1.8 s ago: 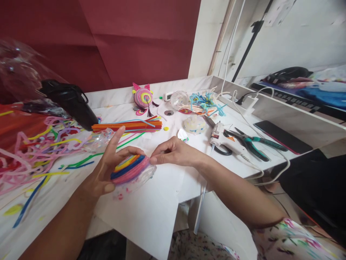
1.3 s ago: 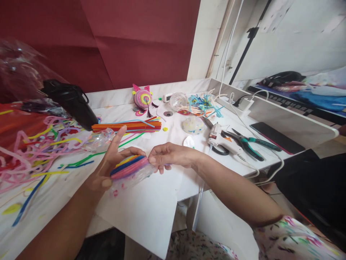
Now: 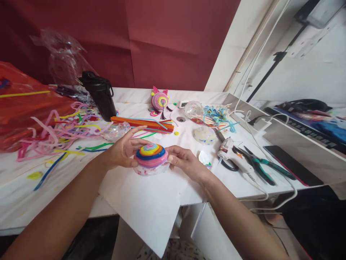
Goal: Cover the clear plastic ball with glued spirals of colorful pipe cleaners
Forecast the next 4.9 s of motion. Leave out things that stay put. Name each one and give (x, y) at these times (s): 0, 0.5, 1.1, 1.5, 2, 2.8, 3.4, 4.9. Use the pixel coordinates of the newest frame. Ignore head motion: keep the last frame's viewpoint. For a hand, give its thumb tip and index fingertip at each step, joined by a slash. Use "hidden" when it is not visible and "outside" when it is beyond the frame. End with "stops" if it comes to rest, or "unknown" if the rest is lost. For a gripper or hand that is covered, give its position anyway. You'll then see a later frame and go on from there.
clear plastic ball with rainbow pipe cleaner spiral: (151, 159) (154, 157) (154, 156) (154, 154) (158, 153) (156, 149) (148, 151) (149, 149)
purple pipe cleaner: (167, 160) (171, 162) (175, 164) (179, 166) (178, 165) (174, 163) (160, 152) (165, 155)
left hand: (139, 164)/(147, 128) (139, 163)/(147, 129) (140, 163)/(146, 127) (142, 161)/(141, 121) (146, 162)/(143, 122) (150, 157)/(149, 125) (156, 155)/(146, 127) (154, 158)/(142, 122)
right hand: (165, 157)/(161, 158) (166, 156)/(162, 155) (167, 155)/(166, 149) (167, 149)/(170, 144) (168, 146)/(175, 142) (167, 143)/(176, 140) (153, 148)/(167, 144) (161, 158)/(163, 148)

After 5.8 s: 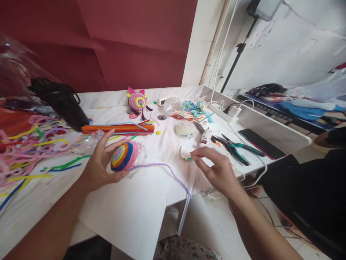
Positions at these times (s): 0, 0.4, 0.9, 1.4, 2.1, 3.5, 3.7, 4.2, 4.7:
purple pipe cleaner: (164, 165) (151, 168) (149, 169) (149, 169) (161, 167) (158, 167) stops
left hand: (128, 170)/(114, 130) (131, 175)/(117, 134) (130, 175)/(115, 132) (131, 175)/(115, 131) (129, 173)/(110, 129) (131, 173)/(110, 129) (132, 175)/(111, 129) (134, 174)/(114, 134) (135, 174)/(115, 133)
right hand: (192, 156)/(187, 157) (145, 153)/(141, 151) (147, 151)/(146, 156) (146, 150)/(145, 156) (149, 148)/(145, 146) (143, 153)/(142, 158) (142, 153)/(144, 161) (146, 153)/(145, 160) (146, 154)/(144, 160)

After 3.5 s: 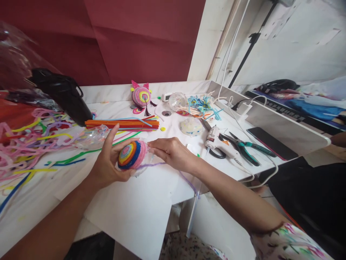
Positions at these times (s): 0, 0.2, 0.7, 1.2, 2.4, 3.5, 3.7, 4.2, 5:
left hand: (135, 169)/(113, 124) (136, 172)/(114, 124) (139, 170)/(118, 129) (139, 171)/(119, 128) (141, 171)/(126, 128) (141, 170)/(121, 125) (141, 171)/(122, 124) (141, 172)/(122, 125) (141, 170)/(117, 125)
right hand: (148, 149)/(146, 155) (147, 150)/(148, 158) (151, 150)/(150, 157) (151, 151)/(149, 157) (152, 151)/(151, 158) (154, 151)/(150, 157) (153, 152)/(151, 157) (155, 152)/(153, 156) (153, 151)/(152, 155)

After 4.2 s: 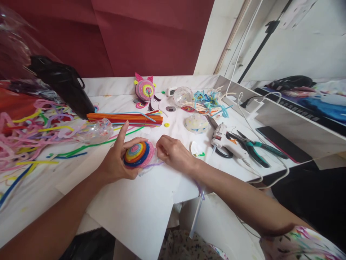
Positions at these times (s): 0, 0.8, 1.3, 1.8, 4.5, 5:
purple pipe cleaner: (162, 163) (161, 163) (162, 163) (173, 164) hidden hidden
white hot glue gun: (224, 139) (224, 139) (224, 139) (224, 139) (264, 125) (250, 146)
right hand: (158, 149)/(156, 152) (156, 147)/(155, 151) (158, 149)/(158, 150) (161, 149)/(161, 149) (253, 136)/(249, 132) (254, 164)/(230, 157)

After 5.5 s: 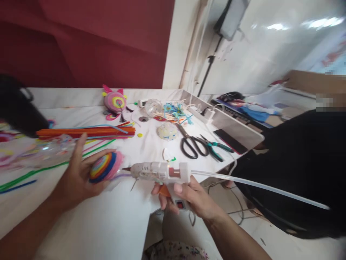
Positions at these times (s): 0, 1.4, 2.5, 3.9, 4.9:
purple pipe cleaner: hidden (120, 180) (124, 178) (148, 166) (124, 179)
white hot glue gun: (164, 176) (157, 185) (158, 178) (151, 189) (159, 172)
right hand: (173, 187)/(157, 199) (156, 195)/(153, 209) (158, 189)/(159, 205) (153, 205)/(151, 212) (161, 182)/(163, 197)

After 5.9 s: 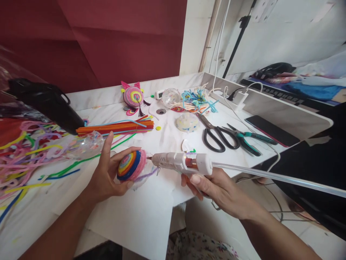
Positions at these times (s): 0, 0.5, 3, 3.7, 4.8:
purple pipe cleaner: (148, 174) (148, 177) hidden (153, 176) (152, 161)
white hot glue gun: (183, 164) (185, 162) (210, 134) (209, 139) (209, 139)
right hand: (188, 174)/(194, 193) (191, 172)/(198, 195) (214, 142)/(211, 137) (152, 179)/(153, 177) (146, 164)/(151, 166)

